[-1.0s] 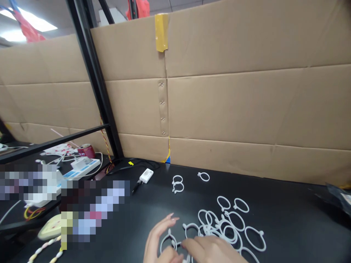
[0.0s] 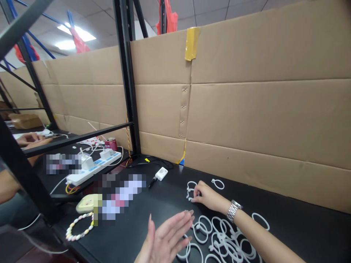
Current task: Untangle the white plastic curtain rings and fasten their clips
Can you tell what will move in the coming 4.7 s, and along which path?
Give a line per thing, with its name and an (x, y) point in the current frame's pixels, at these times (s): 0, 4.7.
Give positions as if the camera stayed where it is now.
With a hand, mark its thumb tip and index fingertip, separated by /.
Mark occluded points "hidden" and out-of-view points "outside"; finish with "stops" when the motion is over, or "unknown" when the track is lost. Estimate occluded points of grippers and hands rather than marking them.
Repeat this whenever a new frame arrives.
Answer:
white plastic curtain ring: (192, 194) (199, 216)
white plastic curtain ring: (192, 186) (193, 235)
left hand: (152, 213)/(186, 212) (200, 241)/(205, 227)
right hand: (193, 198)/(195, 197) (213, 208)/(199, 217)

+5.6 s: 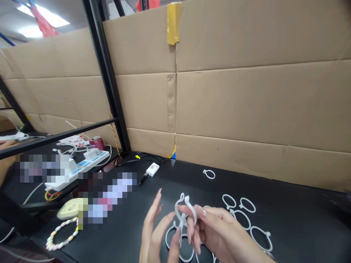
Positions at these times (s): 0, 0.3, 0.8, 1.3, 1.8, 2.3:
white plastic curtain ring: (181, 227) (181, 229) (180, 232) (173, 221) (171, 225) (173, 227)
left hand: (168, 228)/(173, 214) (169, 229)/(176, 213) (168, 230)/(171, 243) (176, 231)/(183, 238) (161, 236)/(171, 250) (163, 237)/(174, 251)
right hand: (198, 206)/(192, 237) (198, 207)/(193, 235) (197, 207)/(195, 242) (195, 208)/(188, 228) (194, 210)/(188, 215) (198, 195)/(186, 210)

